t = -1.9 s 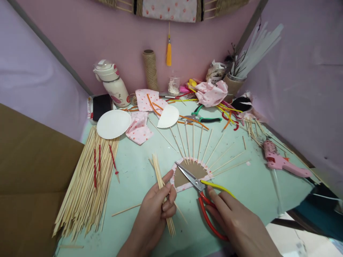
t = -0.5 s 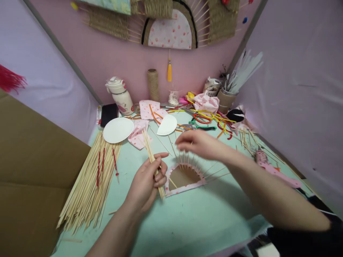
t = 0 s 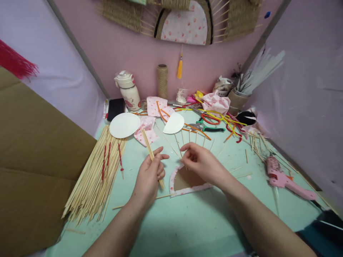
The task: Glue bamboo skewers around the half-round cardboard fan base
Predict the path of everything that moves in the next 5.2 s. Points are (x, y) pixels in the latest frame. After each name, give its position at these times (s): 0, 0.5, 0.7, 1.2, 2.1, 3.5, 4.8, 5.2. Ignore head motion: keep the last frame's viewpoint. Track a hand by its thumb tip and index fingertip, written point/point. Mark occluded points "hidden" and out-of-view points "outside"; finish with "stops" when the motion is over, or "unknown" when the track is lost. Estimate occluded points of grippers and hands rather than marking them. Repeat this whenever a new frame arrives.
small bundle of cut bamboo skewers: (153, 159) (154, 162) (146, 159) (145, 160) (147, 159) (149, 158) (181, 164) (183, 164)
white half-round paper piece: (174, 124) (174, 124) (174, 124) (179, 109) (188, 108) stops
left hand: (164, 151)/(162, 148) (167, 151)/(167, 158) (157, 148)/(155, 159) (153, 146)/(153, 157) (155, 150)/(153, 155) (159, 151)/(161, 157) (187, 168)/(184, 180) (188, 169)/(186, 180)
right hand: (183, 159)/(180, 152) (171, 174)/(171, 170) (182, 142)/(178, 137) (189, 112)/(183, 107) (179, 153)/(180, 157) (167, 183)/(174, 198) (182, 161)/(185, 160) (183, 157)/(187, 164)

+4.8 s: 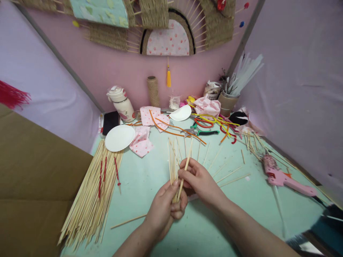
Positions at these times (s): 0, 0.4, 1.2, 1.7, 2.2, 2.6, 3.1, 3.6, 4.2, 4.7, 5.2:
small bundle of cut bamboo skewers: (176, 173) (178, 174) (180, 176) (186, 189) (175, 179) (133, 167) (131, 165) (144, 162) (163, 156) stops
single cut bamboo skewer: hidden hidden hidden hidden hidden (189, 158) (166, 156) (174, 159) stops
left hand: (182, 177)/(181, 189) (183, 178)/(183, 189) (184, 179)/(184, 194) (195, 196)/(198, 210) (187, 182)/(190, 188) (148, 165)/(152, 167) (145, 165)/(150, 166) (157, 165)/(158, 170) (175, 165)/(173, 159) stops
right hand: (176, 170)/(181, 169) (177, 167)/(183, 173) (175, 171)/(175, 172) (172, 184)/(176, 196) (176, 176)/(178, 182) (184, 153)/(186, 152) (173, 162)/(170, 159) (183, 166)/(181, 165) (184, 184)/(181, 172) (187, 180)/(181, 172) (186, 176)/(180, 172)

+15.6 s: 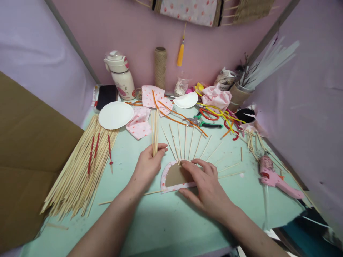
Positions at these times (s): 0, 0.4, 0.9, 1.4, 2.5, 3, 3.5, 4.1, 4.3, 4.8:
small bundle of cut bamboo skewers: (155, 139) (155, 139) (154, 138) (154, 138) (180, 153) (184, 157) (185, 162) (187, 162) (189, 162) (191, 164)
left hand: (167, 149)/(167, 146) (167, 148)/(167, 146) (165, 148)/(166, 146) (166, 149)/(166, 146) (189, 159)/(184, 170) (191, 163)/(187, 176) (193, 164)/(191, 172) (193, 164)/(191, 174) stops
right hand: (181, 186)/(182, 166) (179, 187)/(180, 165) (174, 215)/(168, 198) (175, 213)/(168, 195) (187, 155)/(190, 160) (187, 153)/(188, 157) (189, 154)/(190, 156) (190, 156)/(194, 160) (189, 154)/(190, 157) (190, 158)/(194, 162)

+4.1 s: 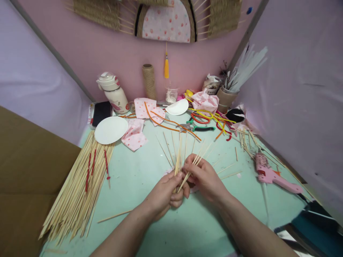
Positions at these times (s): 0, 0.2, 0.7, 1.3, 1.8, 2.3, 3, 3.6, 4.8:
small bundle of cut bamboo skewers: (181, 169) (182, 169) (184, 171) (191, 173) (194, 174) (192, 173) (139, 149) (146, 158) (119, 154)
left hand: (185, 171)/(187, 181) (187, 173)/(189, 184) (186, 171)/(187, 183) (187, 172)/(190, 184) (189, 174)/(191, 189) (188, 173)/(189, 199) (153, 153)/(157, 158) (159, 157)/(164, 158) (128, 153)/(129, 147)
right hand: (182, 163)/(188, 167) (181, 161)/(184, 163) (182, 165)/(188, 168) (183, 163)/(186, 168) (184, 163)/(186, 166) (184, 165)/(184, 164) (188, 160)/(186, 162) (163, 169)/(161, 175) (172, 169)/(172, 175)

